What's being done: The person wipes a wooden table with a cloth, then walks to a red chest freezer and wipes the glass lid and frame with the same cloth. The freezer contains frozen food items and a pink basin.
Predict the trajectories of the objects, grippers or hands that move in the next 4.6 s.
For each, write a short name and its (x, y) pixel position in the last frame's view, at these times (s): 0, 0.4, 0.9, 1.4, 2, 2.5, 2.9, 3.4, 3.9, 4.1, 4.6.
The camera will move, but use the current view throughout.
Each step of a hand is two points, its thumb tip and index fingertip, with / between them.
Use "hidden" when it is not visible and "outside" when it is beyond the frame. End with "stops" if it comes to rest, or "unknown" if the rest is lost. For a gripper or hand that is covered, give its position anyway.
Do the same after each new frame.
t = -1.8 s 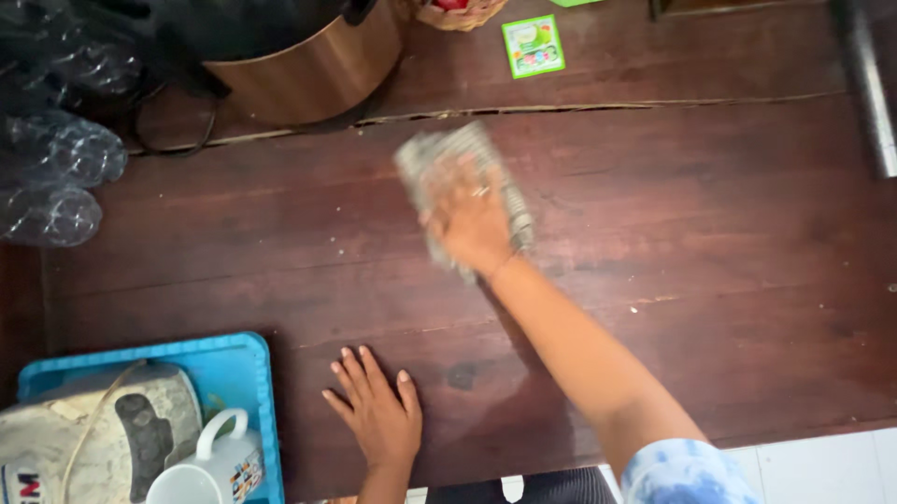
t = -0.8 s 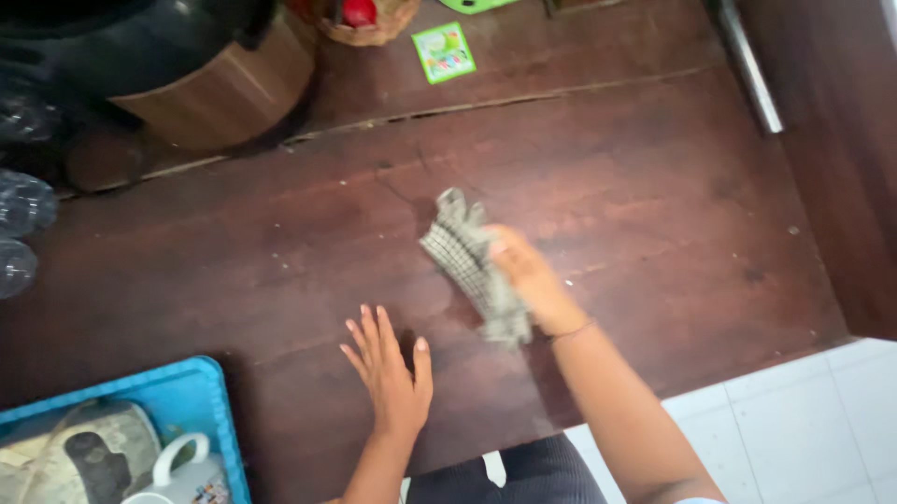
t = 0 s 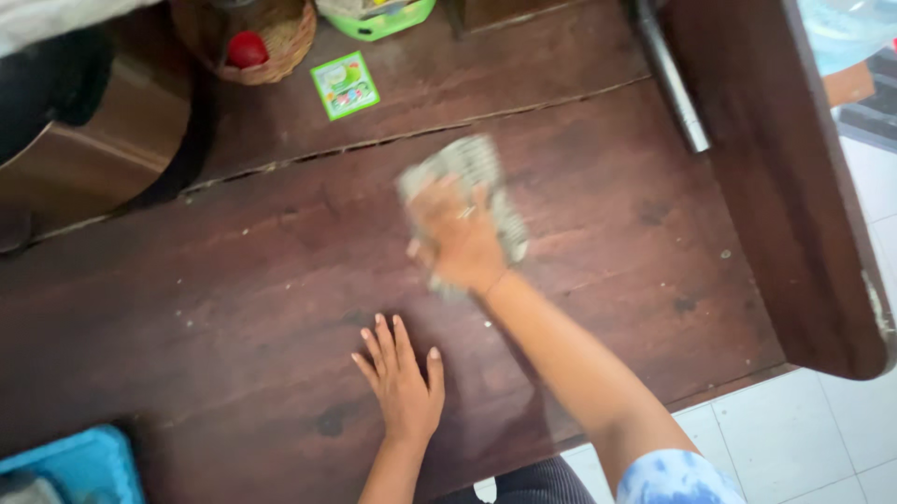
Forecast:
grey checkered cloth: (464, 210) (618, 152) (750, 254) outside outside outside outside hidden hidden hidden hidden
left hand: (433, 351)/(393, 317) (460, 366)/(421, 332) (444, 368)/(408, 332) (460, 358)/(424, 326) (566, 424)/(551, 382) (678, 312)/(654, 266) (673, 342)/(647, 294) (782, 491)/(818, 455) outside outside outside
right hand: (421, 248)/(424, 194) (538, 158)/(561, 112) (644, 231)/(653, 190) (733, 348)/(745, 298) (688, 483)/(681, 468) outside outside outside outside outside outside

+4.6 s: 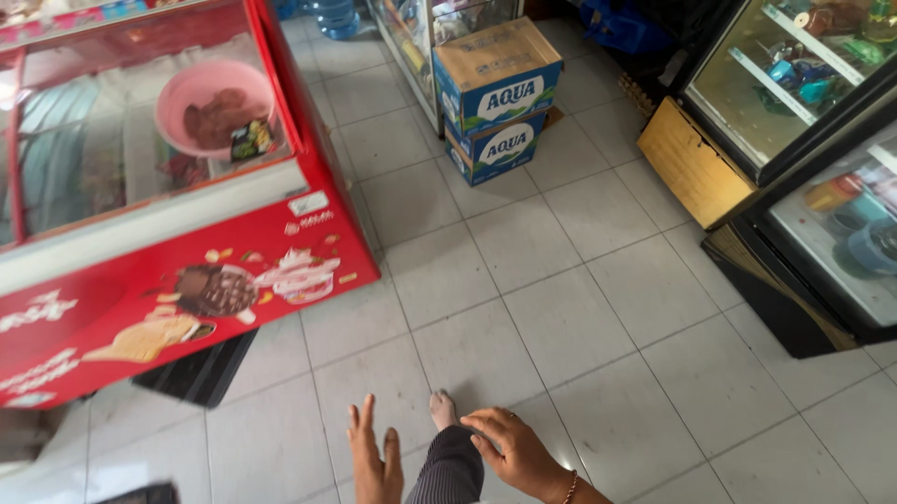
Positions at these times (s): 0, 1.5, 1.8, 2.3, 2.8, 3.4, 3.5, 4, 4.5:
pale yellow cloth: hidden hidden hidden outside outside (492, 33) (495, 39) (485, 136) (448, 208)
left hand: (391, 429)/(370, 398) outside outside outside outside (496, 22)/(486, 35) (501, 29)/(489, 40) (499, 139)/(486, 154) (457, 218)/(430, 258)
right hand: (474, 439)/(467, 420) outside outside outside outside (498, 15)/(487, 16) (504, 30)/(489, 31) (478, 118)/(471, 131) (453, 186)/(424, 193)

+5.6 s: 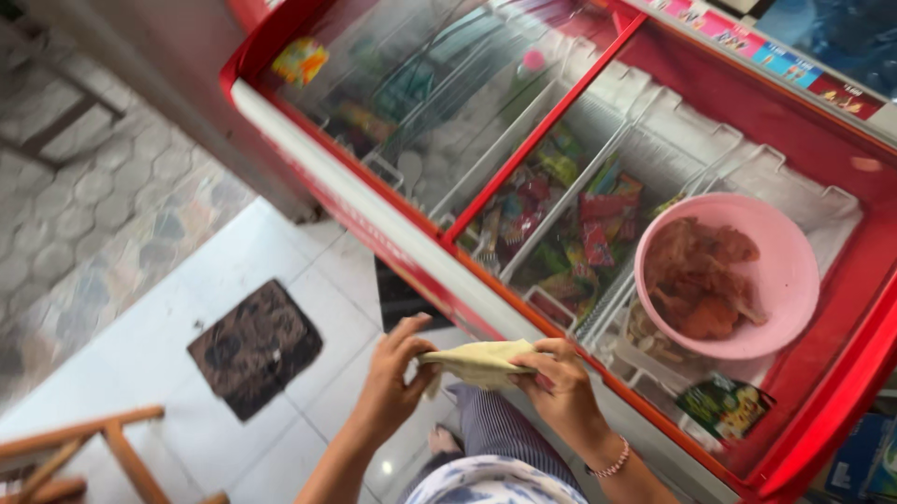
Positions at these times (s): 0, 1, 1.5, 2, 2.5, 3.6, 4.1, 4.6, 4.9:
pale yellow cloth: (479, 363) (470, 40) (474, 58) (574, 22) outside outside outside outside outside
left hand: (435, 364)/(430, 348) outside (406, 21)/outside outside outside outside outside outside outside
right hand: (514, 373)/(517, 354) (507, 56)/(514, 41) (458, 77)/(458, 36) (568, 16)/(585, 10) outside outside outside outside outside

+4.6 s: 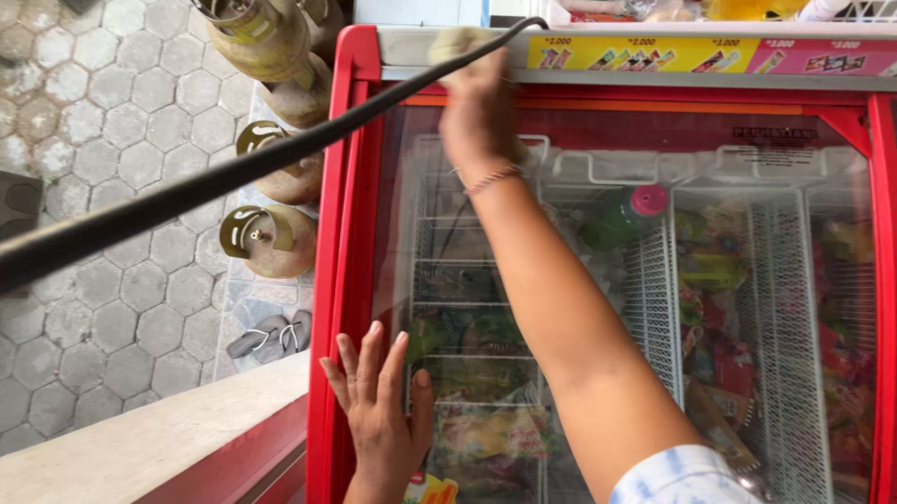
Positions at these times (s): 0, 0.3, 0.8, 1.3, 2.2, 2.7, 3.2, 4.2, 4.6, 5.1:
pale yellow cloth: (469, 63) (589, 75) (517, 76) (458, 77) (403, 92) (457, 80) (395, 69) (509, 117) (559, 116) (782, 112)
left hand: (419, 376)/(400, 340) (399, 380)/(378, 342) (392, 373)/(362, 338) (374, 356)/(341, 326) (390, 364)/(361, 330) (380, 366)/(351, 331) (398, 371)/(367, 334) (445, 418)/(425, 382) (472, 423)/(454, 384) (520, 414)/(504, 373)
right hand: (470, 73)/(458, 41) (578, 64)/(584, 46) (495, 69)/(492, 48) (457, 83)/(448, 55) (377, 88)/(361, 67) (445, 73)/(427, 68) (377, 73)/(372, 49) (498, 111)/(478, 110) (547, 113)/(538, 113) (767, 106)/(754, 94)

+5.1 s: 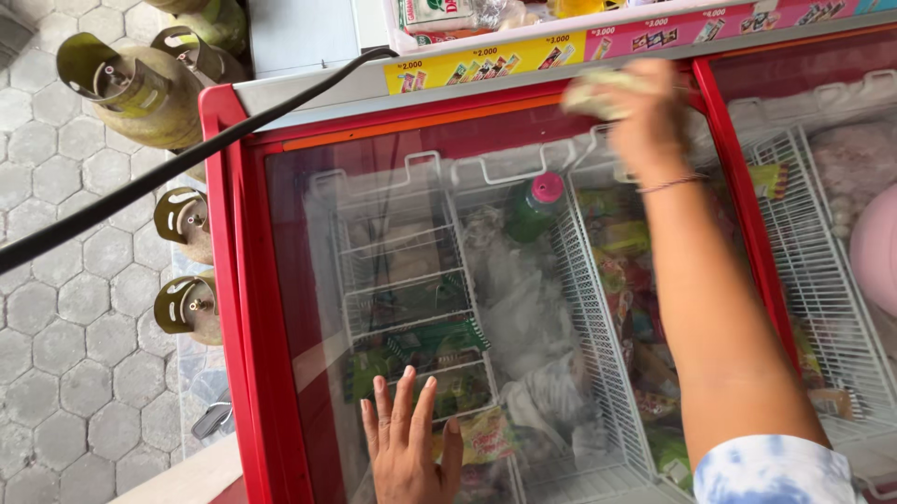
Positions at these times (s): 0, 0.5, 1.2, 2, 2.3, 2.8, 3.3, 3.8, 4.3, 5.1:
pale yellow cloth: (610, 98) (643, 82) (620, 100) (428, 154) (355, 164) (294, 167) (307, 186) (298, 200) (297, 220) (296, 231)
left hand: (449, 419)/(426, 382) (521, 394)/(500, 354) (504, 389)/(481, 353) (437, 420)/(409, 384) (413, 440)/(382, 409) (411, 453)/(379, 421) (413, 469)/(384, 436) (413, 467)/(384, 434) (417, 476)/(386, 441) (423, 493)/(390, 462)
right hand: (598, 95)/(584, 87) (659, 103)/(643, 85) (610, 86)/(619, 92) (404, 161)/(421, 127) (336, 175)/(339, 140) (287, 175)/(256, 149) (302, 188)/(273, 186) (282, 204)/(264, 206) (287, 224)/(275, 219) (275, 233)/(273, 221)

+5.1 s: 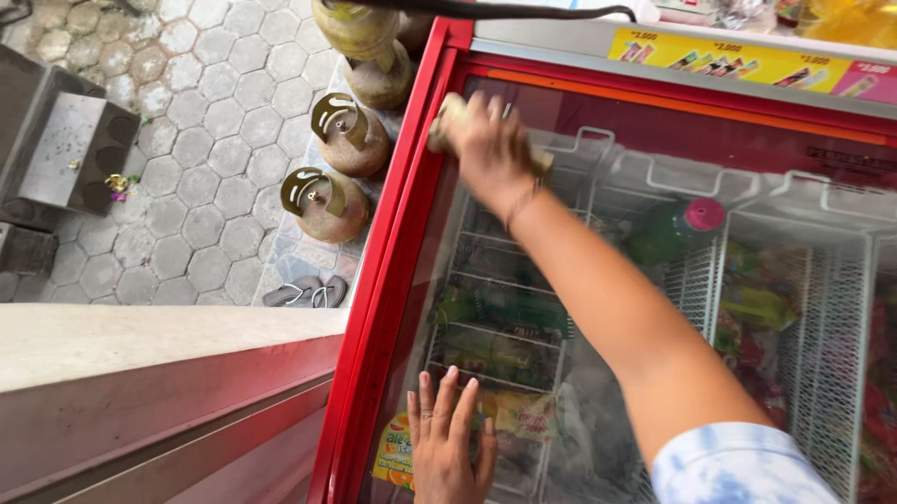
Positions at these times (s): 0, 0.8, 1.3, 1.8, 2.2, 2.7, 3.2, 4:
pale yellow cloth: (471, 134) (471, 127) (455, 80) (436, 74) (419, 66) (398, 147) (392, 193) (368, 373)
left hand: (486, 422)/(470, 381) (471, 383)/(454, 346) (472, 386)/(451, 354) (481, 389)/(462, 354) (486, 390)/(468, 354) (519, 408)/(500, 370) (511, 471)/(490, 433) outside
right hand: (452, 128)/(453, 117) (455, 135)/(437, 140) (458, 79)/(448, 62) (427, 52)/(405, 45) (422, 58)/(396, 61) (392, 145)/(375, 138) (385, 196)/(377, 190) (365, 371)/(334, 365)

